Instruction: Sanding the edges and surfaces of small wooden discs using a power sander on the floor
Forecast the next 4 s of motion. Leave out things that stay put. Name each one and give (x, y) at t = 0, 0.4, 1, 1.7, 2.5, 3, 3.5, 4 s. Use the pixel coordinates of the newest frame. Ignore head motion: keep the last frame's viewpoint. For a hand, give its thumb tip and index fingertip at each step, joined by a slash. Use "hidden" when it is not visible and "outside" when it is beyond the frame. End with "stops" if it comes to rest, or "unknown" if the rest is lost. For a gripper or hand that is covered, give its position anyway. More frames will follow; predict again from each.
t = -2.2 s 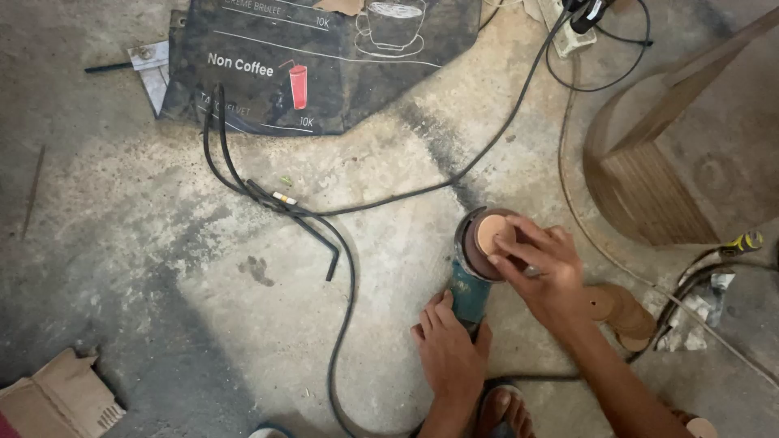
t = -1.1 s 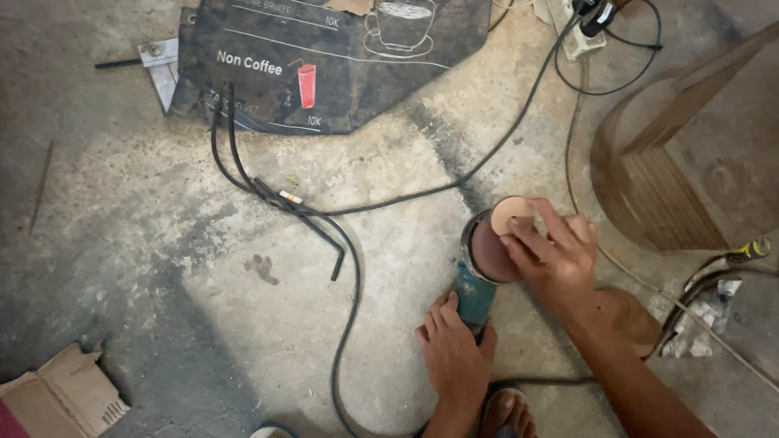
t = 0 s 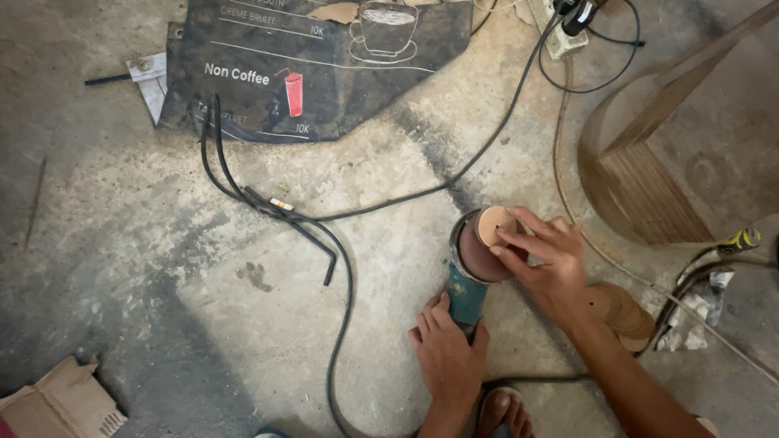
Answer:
small wooden disc: (497, 226) (516, 247) (609, 286) (534, 231) stops
right hand: (493, 254)/(498, 232) (528, 268)/(523, 253) (605, 299)/(605, 278) (531, 247)/(537, 214) (529, 235)/(548, 203) (530, 234)/(536, 207) (529, 235)/(541, 205) (532, 232)/(531, 222)

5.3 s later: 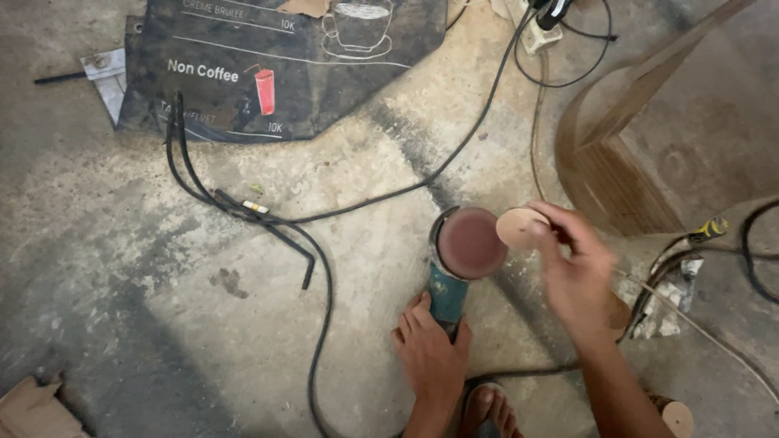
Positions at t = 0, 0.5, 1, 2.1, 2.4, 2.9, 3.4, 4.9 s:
small wooden disc: (521, 227) (515, 316) (651, 418) (696, 423) stops
small wooden disc: (578, 295) (578, 295) (578, 295) (590, 297) (566, 300) (523, 306) (512, 301) (472, 247)
left hand: (464, 322)/(427, 299) (467, 328)/(428, 300) (467, 340)/(427, 310) (464, 330)/(427, 300) (466, 332)/(426, 304) (469, 331)/(427, 301) (468, 325)/(431, 301) (466, 324)/(430, 298)
right hand: (530, 227)/(534, 202) (507, 352)/(509, 330) (624, 412)/(643, 386) (574, 339)/(584, 306) (531, 320)/(551, 298) (509, 324)/(514, 310) (507, 319)/(512, 300) (482, 264)/(478, 242)

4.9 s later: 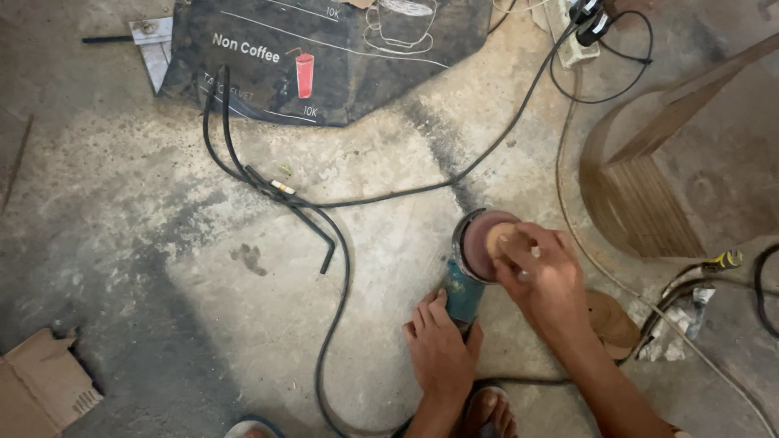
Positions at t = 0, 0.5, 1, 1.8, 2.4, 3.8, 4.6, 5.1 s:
small wooden disc: (503, 241) (506, 233) (496, 245) (510, 248) (492, 221) (490, 228) (518, 217) (582, 265)
right hand: (503, 265)/(501, 243) (503, 254)/(499, 235) (494, 269)/(494, 245) (510, 276)/(506, 253) (487, 244)/(496, 211) (487, 254)/(491, 227) (514, 233)/(516, 219) (614, 286)/(581, 248)

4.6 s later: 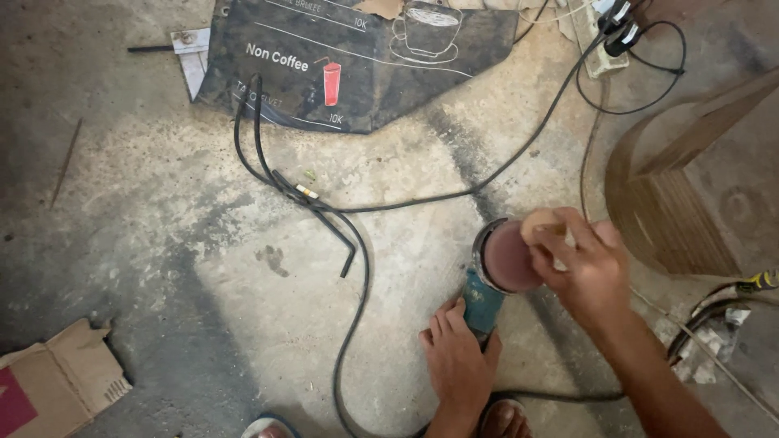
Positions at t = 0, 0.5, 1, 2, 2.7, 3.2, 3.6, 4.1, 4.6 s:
small wooden disc: (542, 229) (611, 279) (571, 329) (543, 263) (529, 252) (538, 249) (539, 250) (640, 286) (539, 260)
right hand: (538, 245)/(541, 230) (644, 302)/(609, 262) (585, 332)/(587, 315) (537, 290)/(547, 264) (526, 276)/(526, 257) (534, 273)/(535, 255) (536, 274)/(539, 255) (673, 314)/(644, 252) (538, 282)/(542, 256)

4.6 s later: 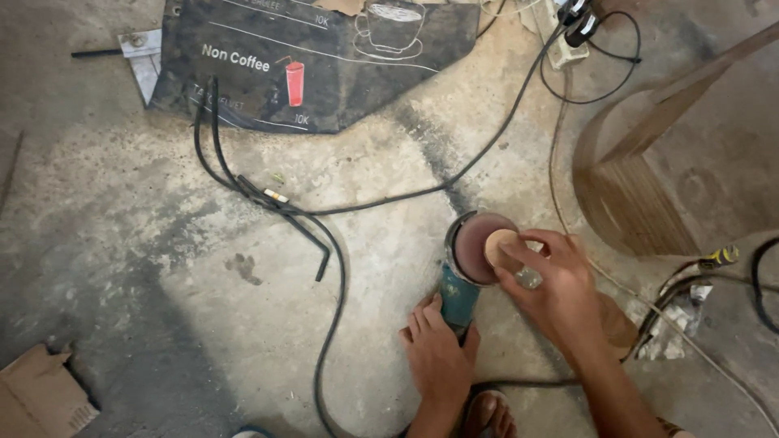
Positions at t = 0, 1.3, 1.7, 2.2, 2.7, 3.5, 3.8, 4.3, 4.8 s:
small wooden disc: (504, 249) (498, 252) (483, 250) (522, 241) (496, 219) (522, 249) (495, 235) (573, 261) (527, 229)
right hand: (505, 272)/(506, 245) (501, 282)/(499, 254) (489, 281)/(485, 250) (525, 261)/(527, 242) (493, 245)/(503, 214) (525, 275)/(525, 241) (496, 266)/(502, 226) (574, 278)/(598, 246) (524, 243)/(545, 219)

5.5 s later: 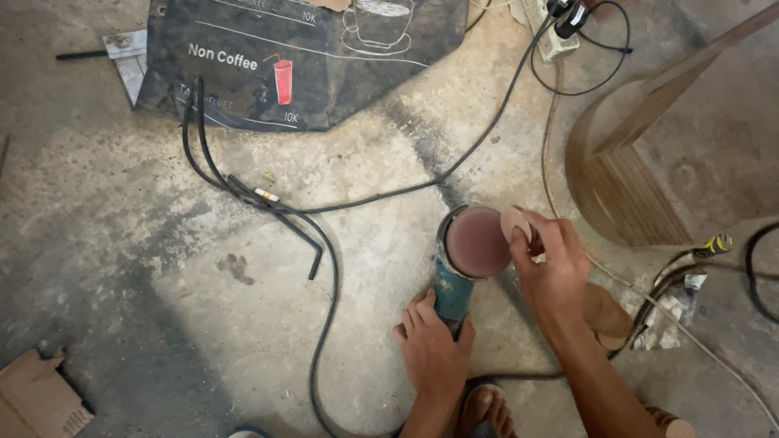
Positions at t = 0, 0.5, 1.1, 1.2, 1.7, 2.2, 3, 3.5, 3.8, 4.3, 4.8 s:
small wooden disc: (517, 226) (522, 225) (534, 224) (528, 223) (516, 229) (516, 227) (517, 229) (516, 229) (515, 230) (515, 231) (566, 324)
left hand: (468, 322)/(433, 297) (469, 322)/(435, 298) (468, 320)/(434, 297) (469, 320)/(435, 298) (469, 322)/(433, 296) (468, 322)/(434, 298) (470, 324)/(435, 298) (471, 323)/(437, 299) (470, 324)/(435, 297) (470, 323)/(436, 300) (461, 336)/(421, 305)
right hand: (517, 234)/(524, 211) (520, 230)/(550, 197) (535, 232)/(554, 214) (527, 231)/(543, 211) (515, 237)/(527, 214) (515, 234)/(527, 212) (515, 231)/(524, 198) (512, 224)/(513, 209) (510, 226)/(519, 209) (510, 228)/(518, 210) (575, 333)/(573, 315)

